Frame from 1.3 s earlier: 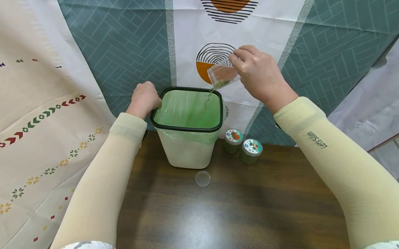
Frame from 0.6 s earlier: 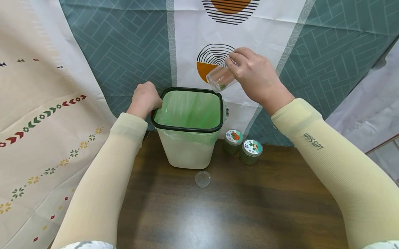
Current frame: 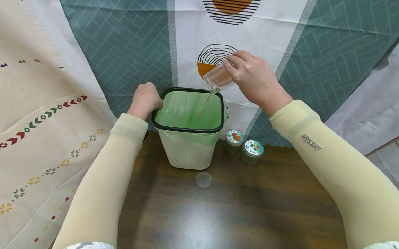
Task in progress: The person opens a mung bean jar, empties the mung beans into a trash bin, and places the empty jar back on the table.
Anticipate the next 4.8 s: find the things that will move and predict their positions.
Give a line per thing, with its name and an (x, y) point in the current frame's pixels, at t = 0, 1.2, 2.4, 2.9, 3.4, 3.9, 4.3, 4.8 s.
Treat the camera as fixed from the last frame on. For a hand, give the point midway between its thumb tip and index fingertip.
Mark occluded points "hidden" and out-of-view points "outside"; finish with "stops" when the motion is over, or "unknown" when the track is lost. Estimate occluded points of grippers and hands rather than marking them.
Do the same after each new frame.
slim clear plastic jar: (220, 77) (219, 84) (272, 96) (299, 115) (302, 133) (298, 142) (295, 149) (296, 151)
right hand: (227, 63) (226, 76) (270, 102) (298, 117) (300, 135) (296, 146) (292, 152) (292, 154)

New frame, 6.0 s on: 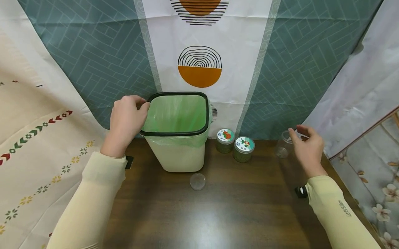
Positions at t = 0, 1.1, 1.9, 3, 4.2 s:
wide clear jar of mung beans: (243, 151) (243, 151) (243, 151) (243, 151) (244, 161)
jar lid with cartoon sticker: (244, 144) (244, 144) (244, 144) (244, 144) (241, 154)
left hand: (146, 103) (196, 140) (207, 176) (206, 188) (205, 173)
right hand: (292, 128) (269, 124) (258, 137) (243, 149) (242, 159)

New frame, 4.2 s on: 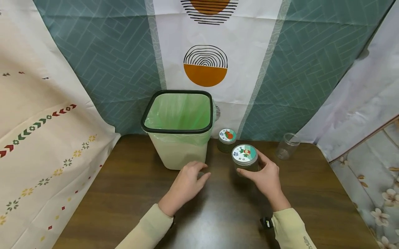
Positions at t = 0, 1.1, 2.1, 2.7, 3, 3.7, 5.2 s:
wide clear jar of mung beans: (246, 161) (233, 176) (229, 171) stops
jar lid with cartoon sticker: (244, 154) (225, 172) (220, 167) stops
left hand: (207, 172) (228, 171) (224, 165) (224, 162) (224, 164) stops
right hand: (245, 159) (228, 176) (225, 173) (227, 171) stops

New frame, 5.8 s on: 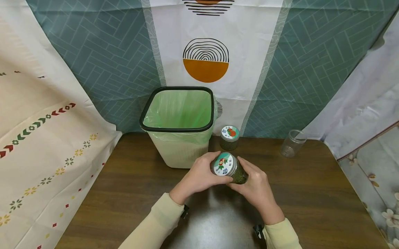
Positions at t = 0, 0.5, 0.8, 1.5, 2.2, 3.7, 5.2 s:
wide clear jar of mung beans: (233, 170) (234, 170) (234, 170) (233, 170) (233, 171) hidden (242, 164)
jar lid with cartoon sticker: (223, 164) (224, 163) (223, 164) (223, 166) (221, 166) (220, 166) (198, 169)
left hand: (227, 167) (227, 165) (226, 163) (225, 166) (224, 167) (224, 167) (200, 168)

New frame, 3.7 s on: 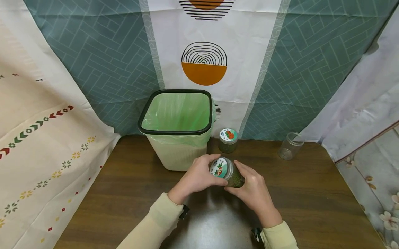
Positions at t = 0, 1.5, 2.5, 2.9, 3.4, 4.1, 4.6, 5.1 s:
wide clear jar of mung beans: hidden (240, 166) (241, 166) (241, 165) (244, 162) (249, 159) (258, 149) (272, 133)
jar lid with cartoon sticker: (218, 168) (196, 171) (177, 180) (177, 181) stops
left hand: (222, 169) (198, 171) (176, 179) (175, 184) (174, 188) (173, 188) (164, 179) (126, 137)

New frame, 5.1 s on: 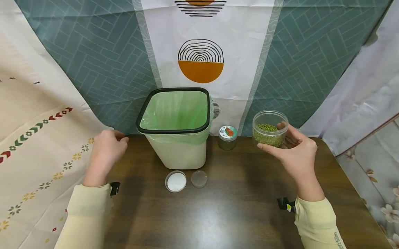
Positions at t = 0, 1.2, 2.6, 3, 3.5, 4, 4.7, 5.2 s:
wide clear jar of mung beans: (270, 129) (283, 95) (236, 41) (224, 40) (213, 57) (207, 62) stops
left hand: (124, 138) (141, 111) (138, 112) stops
right hand: (267, 135) (280, 101) (236, 52) (225, 48) (217, 60) (210, 62) stops

